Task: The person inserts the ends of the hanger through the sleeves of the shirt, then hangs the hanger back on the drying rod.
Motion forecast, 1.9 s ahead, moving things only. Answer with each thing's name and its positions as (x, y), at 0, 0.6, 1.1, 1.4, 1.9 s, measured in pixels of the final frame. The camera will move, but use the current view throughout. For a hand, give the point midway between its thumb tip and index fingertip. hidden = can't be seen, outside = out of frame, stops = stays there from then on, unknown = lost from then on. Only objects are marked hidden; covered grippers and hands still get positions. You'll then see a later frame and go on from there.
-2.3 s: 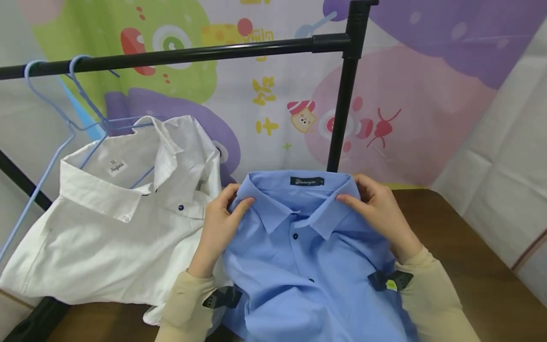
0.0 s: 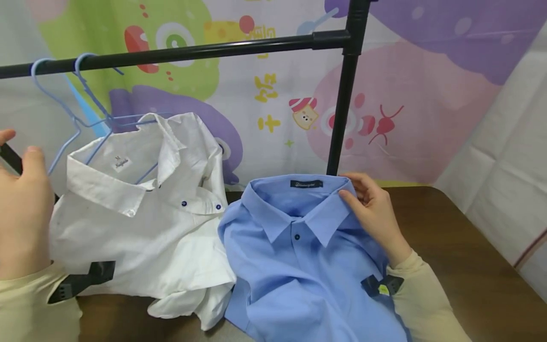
left hand: (28, 140) (33, 156) (59, 166) (64, 159) (69, 133)

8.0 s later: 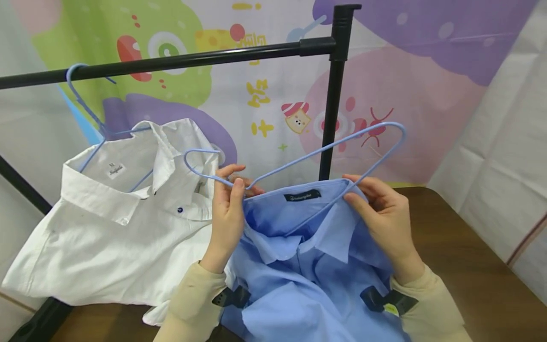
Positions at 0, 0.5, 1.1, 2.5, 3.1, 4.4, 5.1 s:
light blue button-up shirt: (308, 276) (308, 274) (310, 274) (310, 273) (317, 269) (311, 272) (319, 265)
light blue clothes hanger: (251, 192) (257, 196) (259, 196) (270, 198) (276, 201) (262, 199) (270, 204)
left hand: (244, 174) (255, 183) (248, 182) (261, 193) (268, 198) (253, 196) (263, 198)
right hand: (341, 187) (335, 184) (327, 190) (345, 184) (370, 169) (343, 185) (372, 164)

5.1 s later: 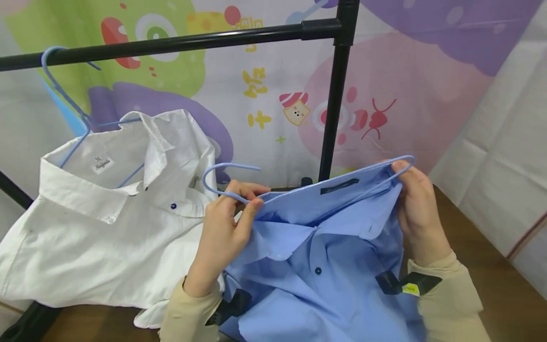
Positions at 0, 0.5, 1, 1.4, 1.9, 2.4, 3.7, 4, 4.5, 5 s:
light blue button-up shirt: (318, 274) (325, 270) (326, 266) (325, 269) (324, 270) (322, 277) (320, 274) (321, 271) (313, 268) (315, 269)
light blue clothes hanger: (266, 205) (273, 206) (281, 207) (288, 209) (289, 209) (304, 215) (298, 196) (307, 186) (302, 174) (305, 179)
left hand: (258, 199) (264, 202) (270, 204) (278, 205) (279, 205) (294, 212) (270, 207) (267, 212) (252, 197) (255, 203)
right hand: (381, 164) (402, 161) (396, 156) (392, 160) (388, 161) (360, 179) (355, 182) (363, 179) (364, 188) (366, 186)

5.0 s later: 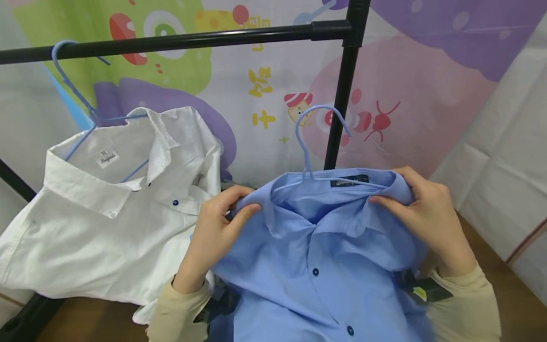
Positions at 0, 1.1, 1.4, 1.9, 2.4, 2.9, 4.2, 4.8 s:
light blue button-up shirt: (316, 272) (319, 284) (322, 282) (337, 273) (342, 275) (333, 278) (322, 287) (324, 288)
light blue clothes hanger: (309, 181) (326, 210) (339, 203) (389, 181) (420, 175) (391, 182) (350, 191) (340, 197)
left hand: (258, 203) (289, 221) (269, 210) (236, 203) unknown
right hand: (371, 190) (329, 208) (342, 202) (389, 178) (418, 171) (389, 181) (351, 191) (345, 197)

